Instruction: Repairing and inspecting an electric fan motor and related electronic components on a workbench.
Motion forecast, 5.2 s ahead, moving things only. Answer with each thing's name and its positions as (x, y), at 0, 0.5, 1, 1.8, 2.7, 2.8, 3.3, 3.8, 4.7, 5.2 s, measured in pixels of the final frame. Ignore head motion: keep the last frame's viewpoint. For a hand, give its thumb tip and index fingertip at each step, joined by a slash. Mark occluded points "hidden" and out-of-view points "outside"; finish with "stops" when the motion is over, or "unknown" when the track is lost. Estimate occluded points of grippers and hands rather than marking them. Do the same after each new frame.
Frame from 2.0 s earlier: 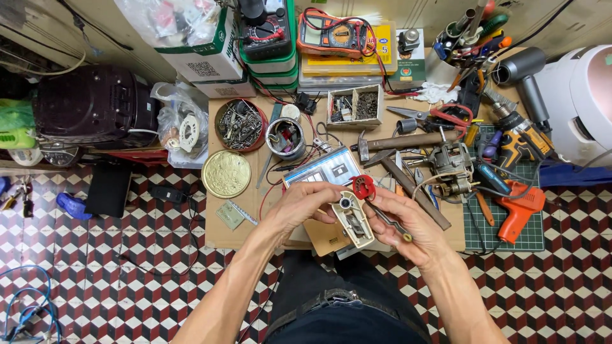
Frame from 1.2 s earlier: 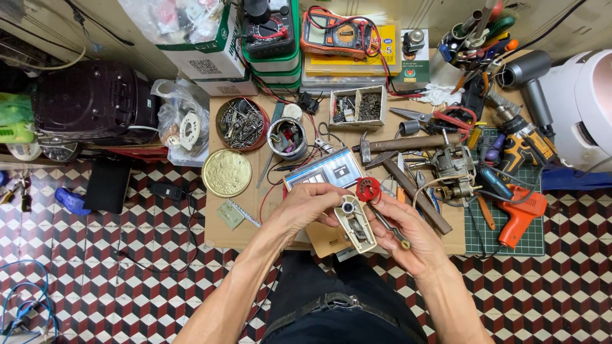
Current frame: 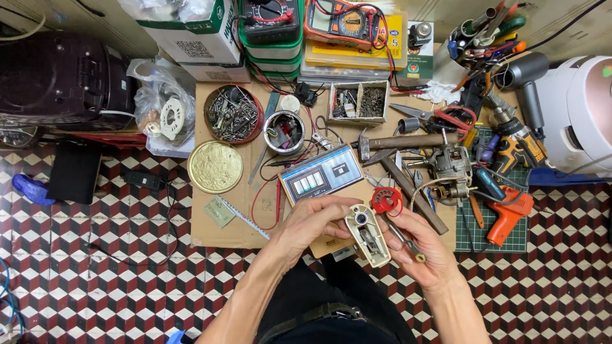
red plastic disc with metal linkage arm: (387, 208) (390, 210) (386, 212) (398, 206) (253, 206) (254, 197) (251, 178) stops
left hand: (344, 206)/(362, 206) (347, 203)/(360, 206) (353, 208)/(360, 211) (354, 208)/(360, 208) (218, 191)/(219, 183) (215, 170)/(216, 164) (234, 133)/(236, 114) (222, 119)/(222, 108) (229, 125)/(227, 119) (237, 125)/(240, 116)
right hand: (397, 213)/(381, 207) (398, 212)/(382, 208) (396, 215)/(380, 212) (404, 213)/(393, 203) (262, 206)/(259, 203) (260, 198)/(258, 195) (248, 192)/(252, 183) (250, 196)/(255, 189) (254, 198)/(259, 191) (256, 198)/(260, 191)

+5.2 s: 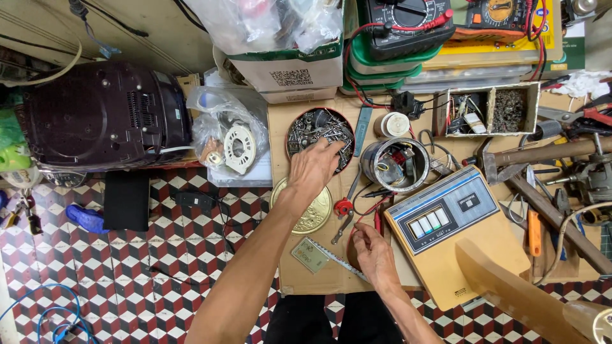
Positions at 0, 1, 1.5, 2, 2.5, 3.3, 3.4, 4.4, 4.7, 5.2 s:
left hand: (333, 156)/(336, 144) (332, 157)/(327, 153) (339, 147)/(338, 137) (321, 155)/(319, 149) (337, 157)/(337, 147) (335, 152)/(341, 149) (332, 151)/(338, 150) (325, 148)/(320, 146) (336, 155)/(337, 153) (331, 157)/(337, 153)

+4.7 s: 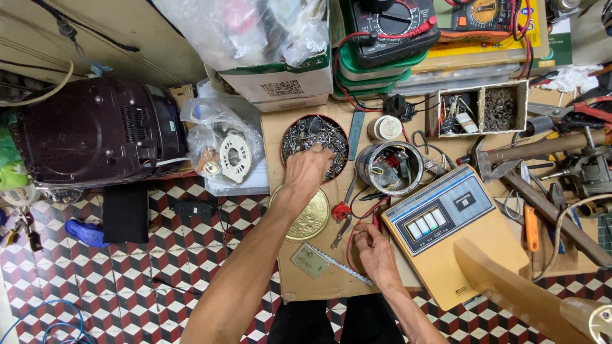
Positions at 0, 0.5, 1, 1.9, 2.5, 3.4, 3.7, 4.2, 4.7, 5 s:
small metal screw: hidden hidden (351, 205) (396, 295) (400, 299) outside outside hidden hidden hidden
left hand: (328, 161)/(329, 158) (324, 162)/(330, 158) (350, 218)/(341, 202) (387, 332)/(401, 315) (398, 340)/(401, 302) outside outside (594, 341)/(574, 279) (593, 340)/(584, 293) (592, 340)/(587, 295)
right hand: (359, 237)/(356, 229) (360, 238)/(357, 230) (370, 244)/(364, 231) (408, 291)/(400, 267) (417, 292)/(409, 269) outside/(524, 338) outside outside outside outside

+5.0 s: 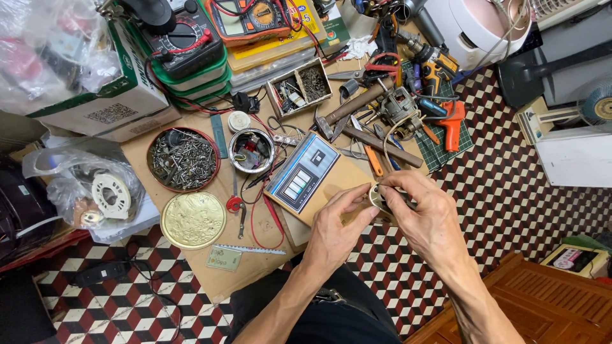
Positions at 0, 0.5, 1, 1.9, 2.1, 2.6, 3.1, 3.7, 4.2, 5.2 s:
left hand: (374, 210)/(368, 184) (371, 211)/(365, 185) (369, 208)/(364, 184) (374, 198)/(375, 185) (370, 199)/(368, 192) (374, 200)/(367, 195) (188, 191)/(187, 187) (182, 184)/(180, 171) (185, 179)/(182, 169) (189, 189)/(187, 182)
right hand: (385, 193)/(385, 184) (375, 194)/(378, 186) (374, 193)/(377, 189) (398, 185)/(394, 176) (389, 188)/(387, 178) (382, 195)/(384, 187) (235, 242)/(233, 225) (206, 202)/(206, 174) stops

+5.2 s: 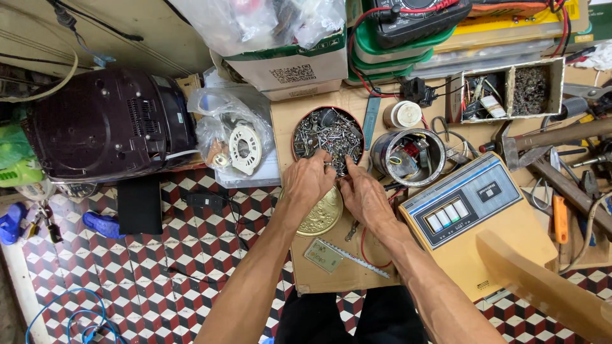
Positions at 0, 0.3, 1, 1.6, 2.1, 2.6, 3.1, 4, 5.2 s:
left hand: (329, 167)/(327, 157) (332, 159)/(333, 138) (331, 164)/(328, 139) (340, 154)/(342, 137) (349, 145)/(344, 141) (330, 160)/(324, 154) (322, 167)/(316, 165) (313, 159)/(318, 157) (332, 143)/(332, 139)
right hand: (343, 183)/(350, 157) (344, 184)/(350, 157) (343, 183)/(350, 157) (344, 184)/(350, 156) (344, 185)/(348, 157) (343, 186)/(347, 160) (344, 177)/(349, 159) (343, 149)/(350, 124) (339, 182)/(333, 153)

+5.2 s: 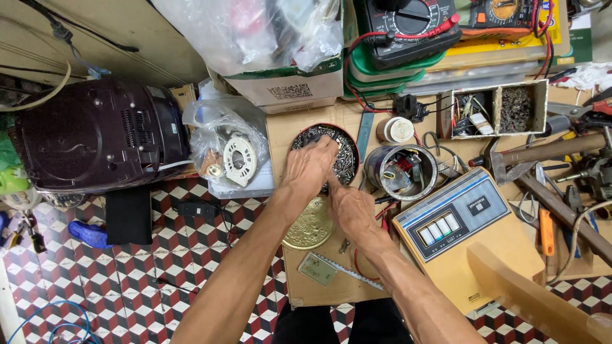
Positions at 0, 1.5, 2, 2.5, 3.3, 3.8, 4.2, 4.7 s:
left hand: (330, 158)/(329, 154) (316, 175)/(311, 171) stops
right hand: (336, 196)/(330, 168) (328, 169)/(332, 147) (331, 180)/(335, 157) (333, 182)/(341, 158) (331, 186)/(326, 155) (334, 188)/(340, 166) (334, 180)/(339, 159) (334, 153)/(335, 149)

